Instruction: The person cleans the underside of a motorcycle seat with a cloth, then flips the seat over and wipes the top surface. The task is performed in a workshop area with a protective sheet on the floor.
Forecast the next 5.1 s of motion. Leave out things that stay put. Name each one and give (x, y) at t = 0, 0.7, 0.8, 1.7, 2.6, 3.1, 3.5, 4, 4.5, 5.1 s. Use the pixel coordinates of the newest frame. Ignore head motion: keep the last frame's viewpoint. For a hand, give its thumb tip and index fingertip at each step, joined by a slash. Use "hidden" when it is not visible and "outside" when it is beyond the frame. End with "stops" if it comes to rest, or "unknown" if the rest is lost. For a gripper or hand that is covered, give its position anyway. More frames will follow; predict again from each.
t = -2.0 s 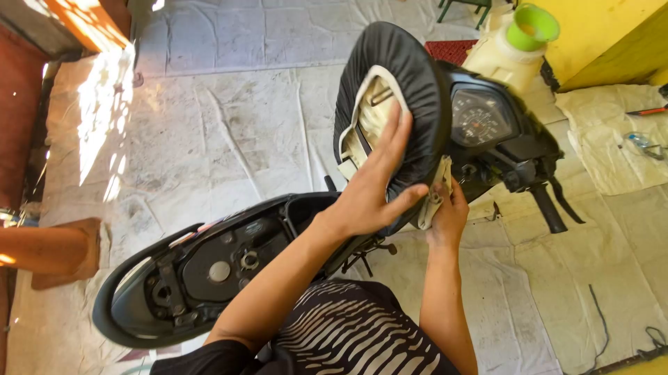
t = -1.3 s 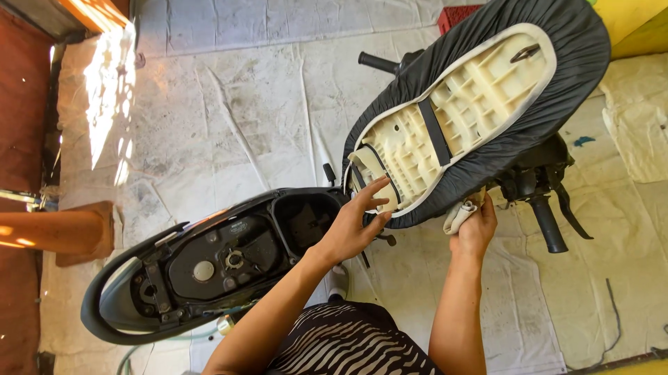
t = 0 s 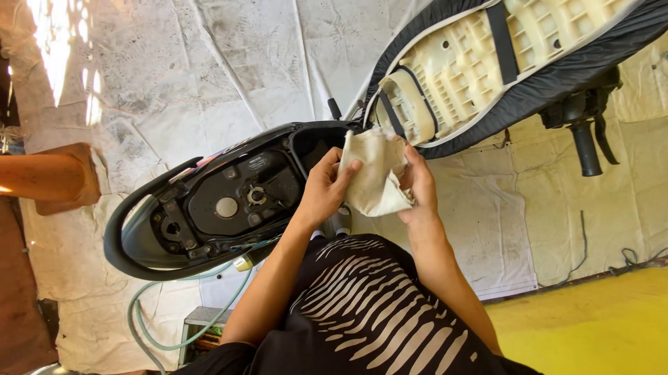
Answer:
black motorcycle seat with cream underside: (522, 44) (522, 44) (522, 44) (522, 44) (522, 44) (568, 20) (575, 36) (578, 31) (574, 34) (572, 31)
off-white cleaning cloth: (376, 173) (301, 183) (301, 183) (432, 200) (443, 189) (438, 48) (422, 101) (454, 71) (429, 90) (431, 75)
left hand: (357, 163)/(356, 166) (286, 177)/(275, 144) (291, 186)/(265, 142) (405, 184)/(405, 184) (427, 161)/(448, 155) (444, 57)/(461, 9) (437, 127)/(443, 106) (463, 99)/(476, 44) (426, 97)/(426, 94) (436, 85)/(443, 61)
right hand: (409, 148)/(395, 138) (335, 174)/(343, 162) (326, 177)/(330, 164) (465, 199)/(461, 196) (476, 207)/(473, 197) (605, 87)/(660, 70) (572, 83)/(626, 87) (579, 80)/(625, 83) (573, 78)/(618, 83) (573, 78)/(617, 76)

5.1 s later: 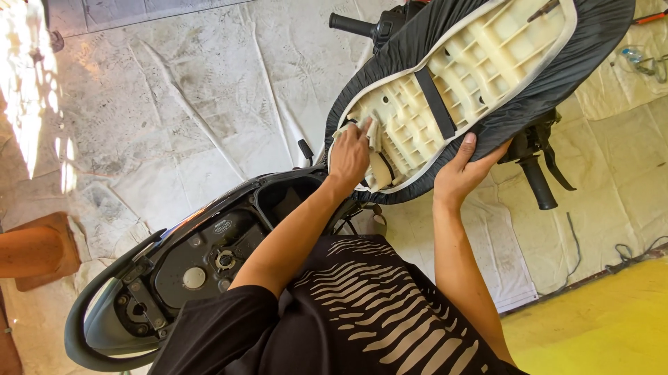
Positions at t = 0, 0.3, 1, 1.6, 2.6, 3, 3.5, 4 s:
black motorcycle seat with cream underside: (470, 83) (472, 82) (473, 81) (469, 78) (457, 78) (464, 79) (466, 80) (471, 77)
off-white cleaning cloth: (361, 133) (367, 130) (347, 113) (352, 106) (362, 90) (359, 103) (345, 101) (369, 129)
left hand: (367, 142)/(369, 120) (376, 146)/(379, 111) (356, 121)/(355, 113) (349, 120)/(349, 99) (372, 90)/(371, 81) (371, 109)/(370, 101) (355, 105)/(349, 118) (383, 141)/(373, 141)

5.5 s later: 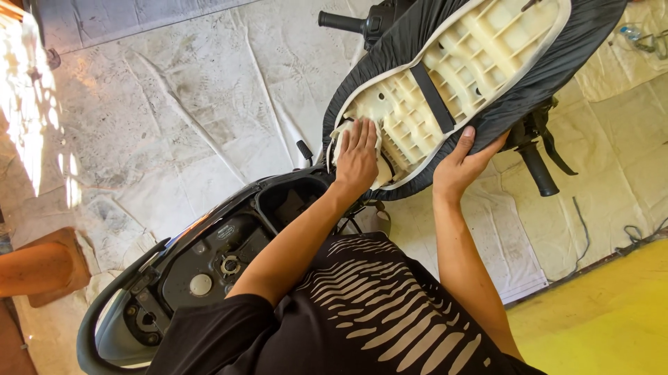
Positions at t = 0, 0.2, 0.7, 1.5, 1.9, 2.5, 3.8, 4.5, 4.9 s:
off-white cleaning cloth: (355, 142) (361, 155) (357, 114) (360, 134) (378, 177) (349, 161) (342, 167) (355, 177) (337, 183)
left hand: (372, 153)/(371, 122) (363, 165)/(368, 149) (363, 117)/(361, 107) (368, 137)/(365, 129) (387, 175)/(381, 174) (363, 159)/(369, 130) (350, 167)/(348, 167) (378, 191)/(385, 172) (319, 158)/(326, 164)
right hand: (471, 125)/(504, 118) (471, 128)/(506, 122) (468, 128)/(504, 122) (465, 131)/(498, 127) (468, 129)/(502, 126) (461, 129)/(496, 124) (461, 128)/(497, 123) (464, 130)/(499, 125) (462, 134)/(498, 129)

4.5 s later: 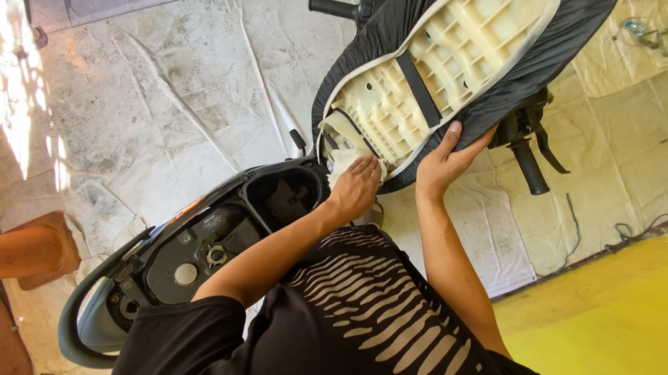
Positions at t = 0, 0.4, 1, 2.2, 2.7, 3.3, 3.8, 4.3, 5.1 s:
off-white cleaning cloth: (350, 167) (332, 173) (322, 118) (358, 162) (341, 147) (349, 139) (371, 158) (383, 116) (322, 136)
left hand: (373, 181)/(380, 162) (314, 148)/(321, 154) (330, 121)/(330, 117) (373, 166)/(366, 171) (334, 140)/(330, 135) (358, 161)/(373, 138) (345, 134)/(359, 142) (387, 151)/(393, 109) (337, 117)/(332, 124)

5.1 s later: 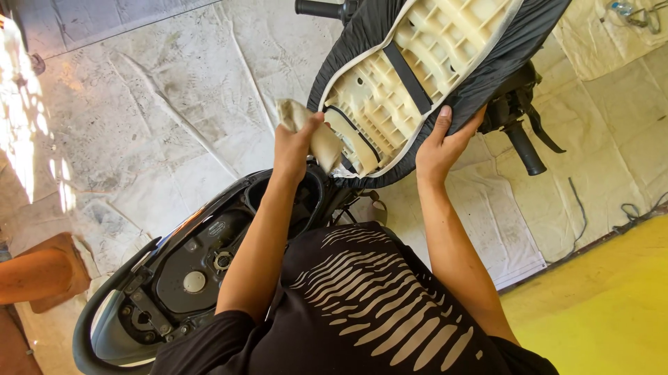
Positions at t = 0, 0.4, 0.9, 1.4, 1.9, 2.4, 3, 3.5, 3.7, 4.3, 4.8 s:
off-white cleaning cloth: (310, 133) (332, 109) (347, 128) (349, 115) (342, 104) (346, 103) (352, 112) (352, 118) (351, 118) (352, 125) (354, 132)
left hand: (322, 112)/(319, 120) (345, 115)/(333, 110) (357, 137)/(354, 131) (352, 125)/(353, 109) (346, 112)/(341, 103) (351, 106)/(346, 101) (362, 116)/(357, 106) (366, 124)/(359, 114) (365, 128)/(357, 115) (362, 136)/(355, 122) (364, 141)/(356, 138)
right hand: (448, 105)/(481, 94) (447, 105)/(478, 93) (445, 107)/(477, 94) (448, 105)/(479, 94) (448, 107)/(479, 96) (447, 109)/(480, 99) (447, 106)/(482, 97) (452, 112)/(486, 103) (448, 113)/(482, 104) (450, 118)/(482, 108) (449, 120)/(480, 111)

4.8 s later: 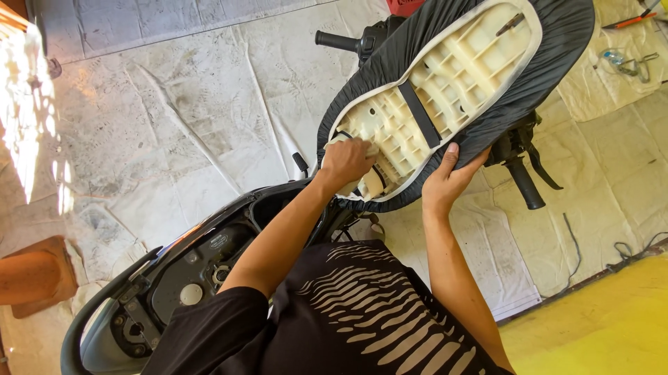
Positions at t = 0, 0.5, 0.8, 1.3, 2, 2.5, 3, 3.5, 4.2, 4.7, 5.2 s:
black motorcycle seat with cream underside: (451, 92) (448, 91) (443, 91) (448, 92) (465, 81) (458, 86) (449, 111) (400, 116) (278, 107) (281, 109) (288, 115)
off-white cleaning cloth: (361, 149) (358, 153) (353, 149) (359, 152) (382, 160) (381, 167) (370, 123) (368, 144) (294, 53) (276, 67) (233, 84)
left hand: (371, 158)/(363, 155) (367, 162)/(363, 152) (363, 156)/(355, 152) (376, 162)/(369, 154) (386, 158)/(384, 143) (396, 181)/(404, 170) (379, 137)/(367, 105) (385, 173)/(395, 151) (313, 65)/(282, 19) (287, 84)/(273, 48) (238, 79)/(223, 59)
right hand: (454, 142)/(484, 135) (453, 142)/(483, 135) (451, 141)/(481, 132) (454, 140)/(484, 133) (447, 152)/(475, 131) (453, 168)/(460, 138) (484, 160)/(536, 109) (439, 146)/(493, 120) (327, 146)/(355, 91) (335, 141)/(361, 92) (334, 135)/(367, 98)

